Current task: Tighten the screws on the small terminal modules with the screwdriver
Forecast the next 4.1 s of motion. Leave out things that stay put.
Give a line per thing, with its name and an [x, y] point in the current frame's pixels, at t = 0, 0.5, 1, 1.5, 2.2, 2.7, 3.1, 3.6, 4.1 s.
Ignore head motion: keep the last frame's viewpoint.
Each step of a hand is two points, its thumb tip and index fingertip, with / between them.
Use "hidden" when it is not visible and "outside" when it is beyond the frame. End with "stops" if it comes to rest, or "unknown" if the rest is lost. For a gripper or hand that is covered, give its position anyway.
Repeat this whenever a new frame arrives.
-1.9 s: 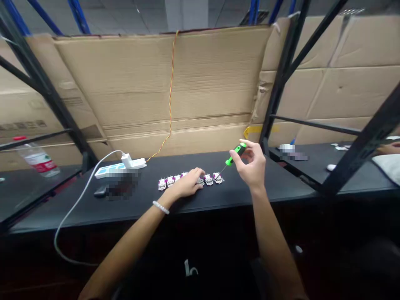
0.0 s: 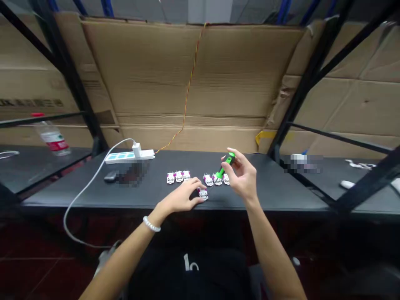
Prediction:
green and black screwdriver: [224, 167] [223, 168] [216, 170] [223, 167] stops
left hand: [204, 200]/[207, 192] [205, 200]/[208, 192] [204, 201]/[208, 192] [201, 196]/[204, 186] [131, 167]/[132, 159] [132, 180]/[130, 161] [132, 180]/[131, 160] [149, 167]/[147, 159] [205, 198]/[207, 184]
right hand: [222, 163]/[225, 150] [220, 165]/[224, 151] [212, 169]/[216, 155] [221, 165]/[226, 151] [222, 164]/[228, 150] [221, 165]/[227, 151] [221, 165]/[227, 150] [223, 164]/[230, 149] [221, 165]/[226, 150]

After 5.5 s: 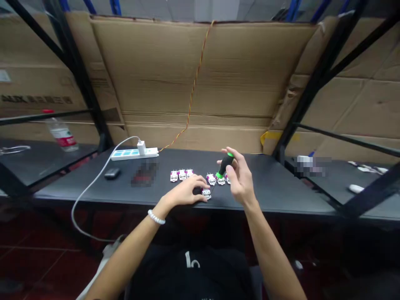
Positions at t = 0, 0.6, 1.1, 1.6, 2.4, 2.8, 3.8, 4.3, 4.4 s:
right hand: [225, 166]/[225, 150] [223, 164]/[226, 151] [231, 163]/[228, 148] [226, 164]/[228, 149] [230, 163]/[230, 147] [232, 163]/[229, 148] [231, 163]/[229, 145] stops

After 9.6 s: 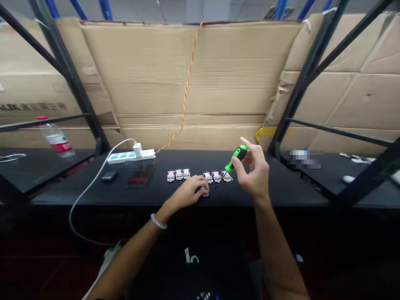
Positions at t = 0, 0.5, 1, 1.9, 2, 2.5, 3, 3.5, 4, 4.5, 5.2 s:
green and black screwdriver: [234, 161] [239, 160] [237, 159] [217, 166] stops
left hand: [208, 191]/[208, 195] [210, 187]/[209, 190] [202, 182]/[210, 183] [202, 191]/[210, 189] stops
right hand: [233, 158]/[239, 138] [238, 157]/[244, 139] [235, 157]/[243, 139] [215, 162]/[220, 145] [215, 163]/[220, 146] [215, 165]/[215, 145] [215, 163]/[216, 146] [215, 163]/[215, 151] [213, 164]/[215, 149] stops

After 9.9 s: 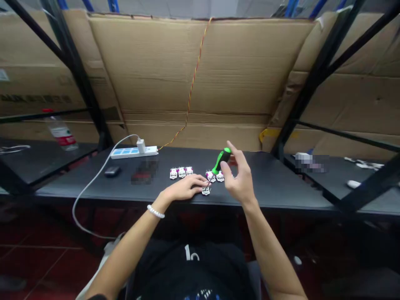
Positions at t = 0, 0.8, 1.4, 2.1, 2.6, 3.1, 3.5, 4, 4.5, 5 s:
green and black screwdriver: [219, 164] [219, 164] [229, 161] [231, 160] [238, 159] [245, 159] [244, 159] [243, 158] [231, 161] [224, 164]
small white and purple terminal module: [206, 189] [206, 189] [203, 188] [203, 188] [202, 183] [202, 179] [202, 177] stops
small white and purple terminal module: [189, 171] [189, 171] [189, 171] [189, 171] [189, 171] [189, 171] [189, 171] [190, 172] [193, 188] [205, 192]
left hand: [205, 190]/[212, 189] [205, 190]/[212, 189] [206, 191]/[211, 186] [207, 192]/[212, 193] [208, 191]/[213, 195] [203, 182]/[207, 185] [204, 181]/[208, 181] [191, 174]/[195, 168] [192, 191]/[194, 186] [207, 198]/[209, 190]
right hand: [222, 162]/[224, 142] [220, 163]/[224, 143] [228, 158]/[236, 142] [229, 156]/[237, 142] [236, 154]/[246, 140] [242, 154]/[251, 140] [241, 154]/[250, 140] [240, 155]/[250, 140] [230, 158]/[240, 140] [221, 162]/[227, 145]

